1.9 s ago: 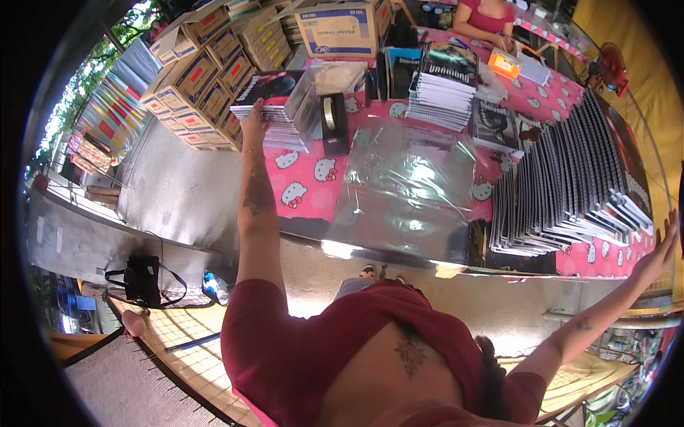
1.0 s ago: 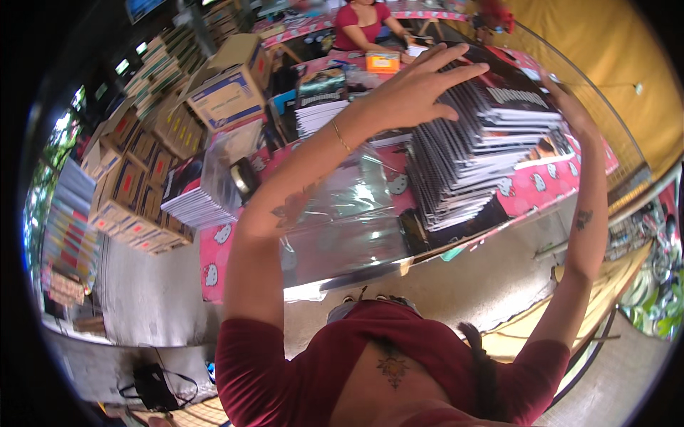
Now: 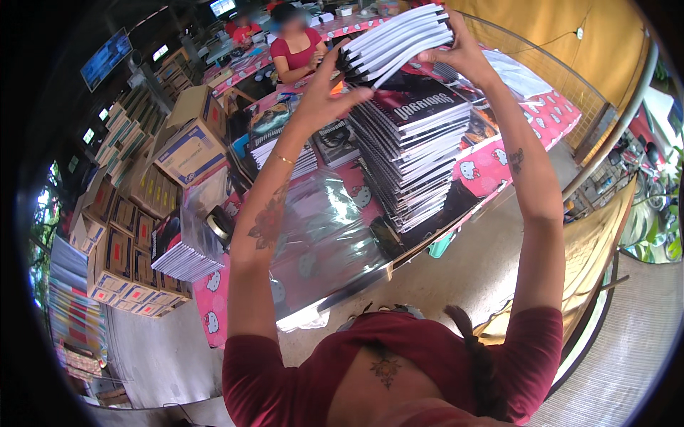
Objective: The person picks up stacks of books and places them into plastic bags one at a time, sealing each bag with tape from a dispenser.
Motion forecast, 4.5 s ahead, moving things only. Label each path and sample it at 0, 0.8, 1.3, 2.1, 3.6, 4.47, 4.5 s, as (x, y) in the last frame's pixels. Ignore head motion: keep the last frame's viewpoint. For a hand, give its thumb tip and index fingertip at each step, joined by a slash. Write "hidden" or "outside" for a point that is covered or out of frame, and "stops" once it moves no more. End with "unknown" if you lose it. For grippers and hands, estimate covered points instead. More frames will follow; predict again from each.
bundle of Warriors spiral notebooks: (393, 45) (219, 278) (220, 296) (218, 294) (216, 287) (312, 233) (314, 231)
clear plastic wrapping bag: (321, 230) (321, 230) (321, 230) (321, 230) (308, 236) stops
left hand: (366, 88)/(344, 44) (218, 302)/(204, 283) (216, 312)/(199, 297) (209, 307)/(179, 291) (215, 299)/(191, 282) (293, 227)/(284, 241) (291, 226)/(283, 239)
right hand: (421, 51)/(430, 11) (223, 282)/(220, 244) (224, 300)/(219, 262) (226, 298)/(217, 264) (298, 265)/(295, 231) (337, 230)/(346, 235) (338, 230)/(348, 234)

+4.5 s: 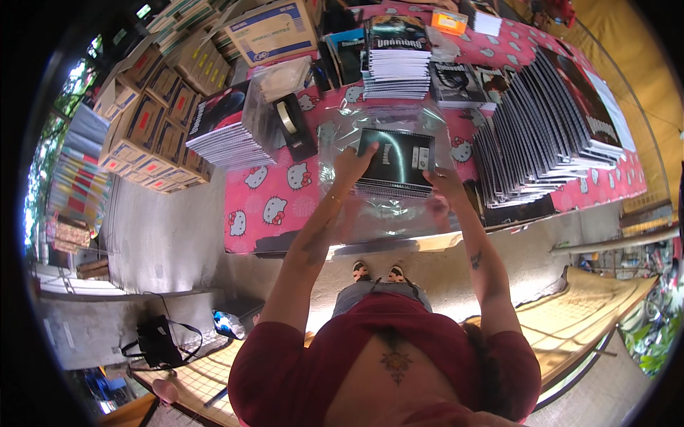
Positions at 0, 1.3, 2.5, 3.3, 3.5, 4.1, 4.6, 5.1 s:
clear plastic wrapping bag: (388, 165) (384, 157) (385, 150) (391, 150) (388, 154) (381, 155) (386, 153) (387, 160)
left hand: (378, 147)/(357, 156) (334, 144)/(336, 144) (309, 157)/(304, 146) (399, 124)/(398, 116) (389, 148)/(393, 142) (394, 172)/(394, 167) (399, 170)/(399, 160) (393, 173)/(393, 164)
right hand: (425, 173)/(430, 180) (451, 167)/(447, 168) (372, 201)/(379, 175) (372, 201)/(375, 172) (370, 200)/(374, 173) (382, 143)/(394, 127) (409, 151)/(408, 135) (391, 194)/(399, 167)

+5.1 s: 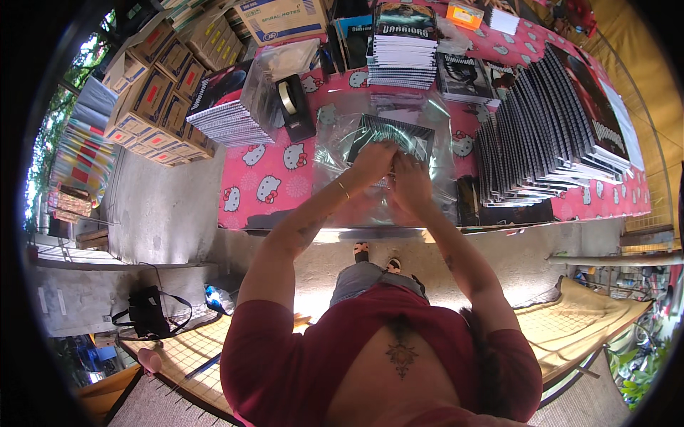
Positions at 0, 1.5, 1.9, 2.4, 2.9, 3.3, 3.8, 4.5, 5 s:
bundle of Warriors spiral notebooks: (392, 147) (396, 148) (393, 147) (396, 130) (389, 137) (378, 136) (377, 139) (384, 137) (388, 146)
clear plastic wrapping bag: (387, 147) (388, 144) (391, 141) (397, 129) (389, 125) (374, 127) (371, 130) (383, 120) (392, 130)
left hand: (392, 161)/(393, 152) (398, 139)/(386, 145) (393, 159)/(373, 160) (360, 156)/(354, 129) (362, 149)/(356, 116) (294, 118)/(296, 124) (307, 120)/(310, 115) (377, 106)/(381, 103) (392, 120)/(397, 108)
right hand: (388, 182)/(398, 156) (393, 186)/(399, 159) (392, 170)/(402, 149) (433, 98)/(424, 110) (407, 150)/(424, 111) (375, 120)/(370, 94) (351, 117)/(354, 94) (417, 73)/(428, 51) (401, 162)/(389, 134)

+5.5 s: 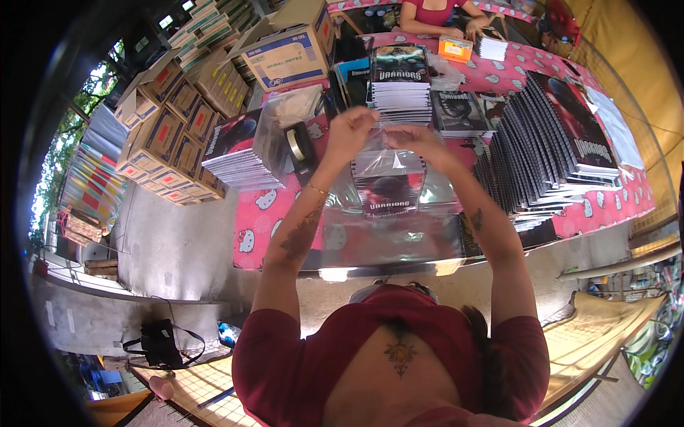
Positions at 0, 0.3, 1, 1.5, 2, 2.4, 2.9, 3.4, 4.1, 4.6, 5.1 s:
bundle of Warriors spiral notebooks: (388, 181) (392, 185) (389, 183) (386, 180) (388, 181) (390, 182) (391, 182) (395, 181) (401, 171) (399, 178) (389, 184)
clear plastic wrapping bag: (388, 165) (391, 172) (388, 172) (385, 168) (388, 171) (389, 173) (390, 172) (393, 172) (404, 161) (396, 171) (386, 177)
left hand: (378, 122)/(376, 114) (391, 151)/(389, 139) (375, 178)/(378, 155) (379, 168)/(373, 143) (325, 141)/(317, 140) (307, 173)/(309, 173) (387, 148)/(383, 139) (408, 145)/(400, 127) (358, 200)/(339, 179) (309, 154)/(313, 151) (307, 170)/(309, 170)
right hand: (392, 138)/(388, 131) (394, 135)/(384, 128) (404, 184)/(394, 153) (397, 166)/(397, 145) (399, 160)/(397, 151) (401, 159)/(401, 152) (400, 159)/(399, 148) (411, 163)/(413, 134) (422, 186)/(426, 168) (433, 154)/(436, 133) (367, 170)/(376, 164)

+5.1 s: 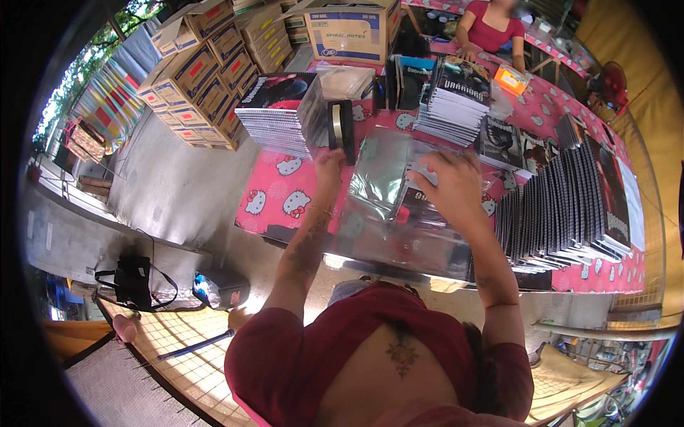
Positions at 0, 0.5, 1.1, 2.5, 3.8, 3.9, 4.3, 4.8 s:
clear plastic wrapping bag: (433, 185) (429, 187) (444, 179) (435, 186) (440, 196) (439, 190) (441, 187) (438, 179)
left hand: (340, 148)/(342, 150) (407, 152)/(413, 142) (426, 153)/(429, 152) (444, 174)/(449, 171) (468, 190)/(474, 169) (476, 152)/(472, 129) (457, 160)/(443, 156) (442, 147)/(446, 135)
right hand: (417, 172)/(427, 169) (407, 168)/(416, 159) (468, 150)/(468, 141) (441, 226)/(443, 194) (461, 158)/(455, 148) (452, 159)/(451, 147) (461, 154)/(458, 151) (455, 169)/(451, 155)

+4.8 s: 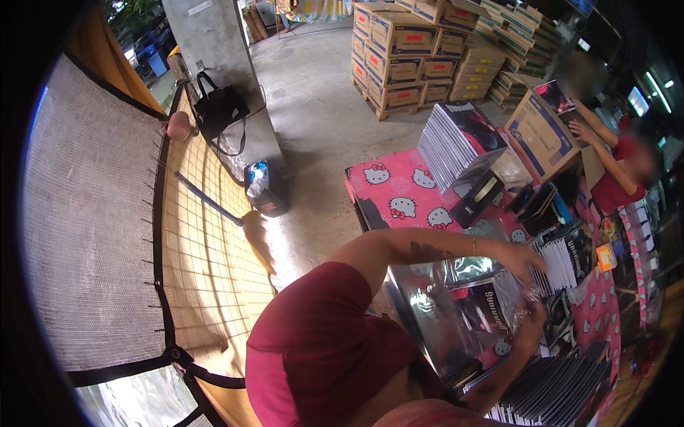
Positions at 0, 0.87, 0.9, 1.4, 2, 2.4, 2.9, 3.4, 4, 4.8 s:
bundle of Warriors spiral notebooks: (492, 304) (508, 310) (509, 311) (505, 307) (507, 308) (507, 311) (507, 309) (509, 164) (476, 115) (557, 200)
clear plastic wrapping bag: (504, 300) (521, 305) (522, 307) (516, 304) (518, 304) (517, 308) (515, 306) (509, 167) (480, 121) (556, 207)
left hand: (532, 283)/(541, 279) (502, 291)/(517, 284) (503, 291)/(518, 282) (524, 251)/(524, 253) (450, 213)/(449, 213) (521, 294)/(523, 285) (493, 254)/(499, 261) (492, 150)/(487, 142) (469, 115)/(463, 122) (562, 393)/(590, 400)
right hand: (520, 305)/(526, 294) (507, 312)/(517, 308) (509, 311)/(520, 306) (514, 306)/(521, 299) (514, 306)/(518, 293) (516, 306)/(537, 291) (505, 328)/(533, 321) (532, 385)/(580, 360) outside (601, 420)/(594, 412)

